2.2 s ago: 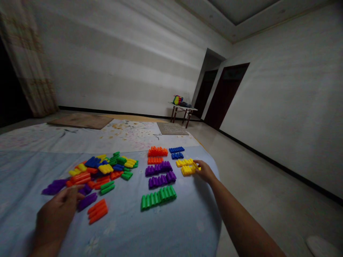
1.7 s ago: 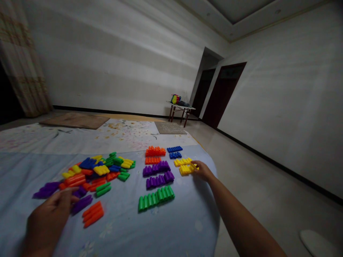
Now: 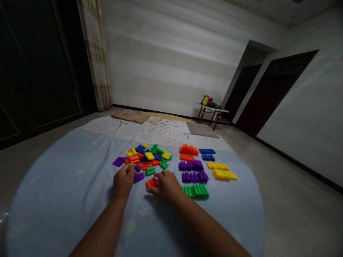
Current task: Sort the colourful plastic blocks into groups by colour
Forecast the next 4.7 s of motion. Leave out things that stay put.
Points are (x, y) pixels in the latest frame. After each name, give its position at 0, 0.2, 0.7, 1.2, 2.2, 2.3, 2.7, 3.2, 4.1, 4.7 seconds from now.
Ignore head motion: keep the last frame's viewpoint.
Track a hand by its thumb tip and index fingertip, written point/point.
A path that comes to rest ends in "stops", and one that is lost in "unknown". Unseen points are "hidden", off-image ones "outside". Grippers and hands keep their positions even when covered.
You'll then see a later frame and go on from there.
orange plastic block: (152, 184) (152, 184) (168, 164) (200, 155) (195, 157) stops
left hand: (134, 164)/(137, 167) (134, 165)/(137, 167) (133, 164)/(136, 166) (133, 164)/(134, 167) (133, 164)/(134, 168) (133, 164)/(134, 167) (134, 163)/(136, 167) (135, 163)/(136, 170) (134, 162)/(135, 166) (144, 150)/(141, 152)
right hand: (149, 190)/(153, 177) (152, 192)/(146, 178) (169, 169)/(164, 159) (201, 158)/(197, 152) (202, 160)/(197, 157) (202, 157)/(198, 154) (204, 163)/(201, 162) (205, 169)/(201, 167) (212, 167)/(208, 165) (212, 166)/(208, 164)

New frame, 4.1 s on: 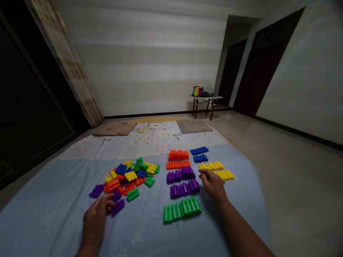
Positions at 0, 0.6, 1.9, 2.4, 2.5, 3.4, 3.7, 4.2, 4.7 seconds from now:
pile of mixed-colour blocks: (126, 178) (126, 178) (116, 203) (121, 200) (120, 202) (116, 201) stops
green plastic block: hidden hidden (144, 164) (144, 164) (144, 164) (148, 165) (152, 170) (155, 170) (166, 213)
left hand: (107, 194)/(113, 195) (118, 176)/(118, 177) (117, 176)/(118, 171) (139, 171)/(137, 166) (142, 179)/(141, 172) (149, 166)/(147, 163) (148, 175)/(151, 164) (155, 174)/(153, 168) (168, 222)/(167, 204)
right hand: (202, 174)/(198, 171) (202, 173)/(198, 170) (195, 180)/(191, 176) (195, 180)/(190, 176) (195, 180)/(190, 177) (197, 178)/(192, 175) stops

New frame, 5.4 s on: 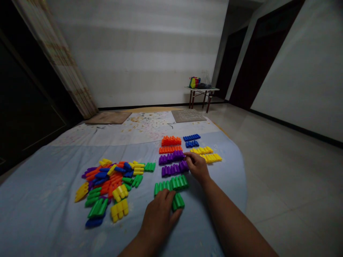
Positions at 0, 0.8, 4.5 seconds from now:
left hand: (179, 211)/(178, 196) (136, 186)/(139, 184) (74, 188)/(76, 188)
right hand: (188, 158)/(183, 155) (192, 154)/(189, 151) (195, 177)/(189, 174)

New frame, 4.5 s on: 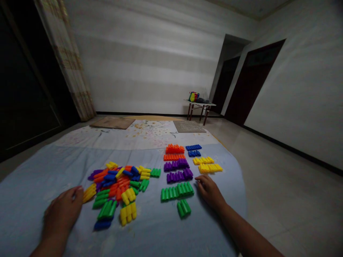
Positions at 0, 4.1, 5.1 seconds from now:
right hand: (200, 183)/(195, 181) (216, 164)/(220, 162) (174, 172)/(170, 162)

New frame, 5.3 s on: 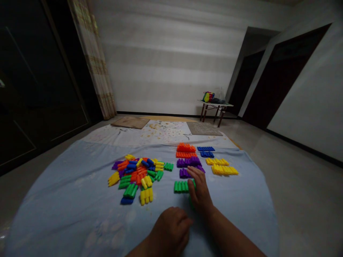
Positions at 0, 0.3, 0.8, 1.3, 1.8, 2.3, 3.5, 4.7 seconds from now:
green plastic block: (131, 191) (131, 191) (131, 191) (131, 191) (131, 191) (138, 200) (186, 205) (185, 204)
left hand: (186, 229)/(193, 224) (188, 238)/(192, 237) (180, 223)/(189, 216) (170, 198)/(172, 198) (106, 178)/(110, 174) (109, 179)/(113, 176) stops
right hand: (190, 182)/(187, 170) (193, 184)/(190, 173) (208, 167)/(205, 159) (202, 173)/(198, 167) (135, 202)/(133, 190) (137, 211)/(134, 194) (193, 204)/(187, 191) (205, 174)/(201, 171)

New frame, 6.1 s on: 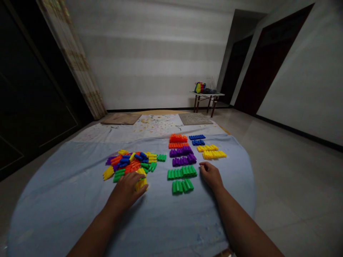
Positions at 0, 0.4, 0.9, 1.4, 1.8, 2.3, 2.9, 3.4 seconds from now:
yellow plastic block: (141, 185) (144, 190) (144, 195) (144, 195) hidden hidden hidden hidden
green plastic block: (119, 175) (119, 175) (121, 174) (124, 171) (163, 181) (164, 185) hidden hidden
left hand: (147, 185)/(146, 178) (147, 194)/(147, 182) (121, 176)/(122, 170) (128, 171)/(127, 168) (165, 183)/(163, 179) (160, 189)/(166, 178) (176, 177)/(178, 167) (175, 173)/(175, 163)

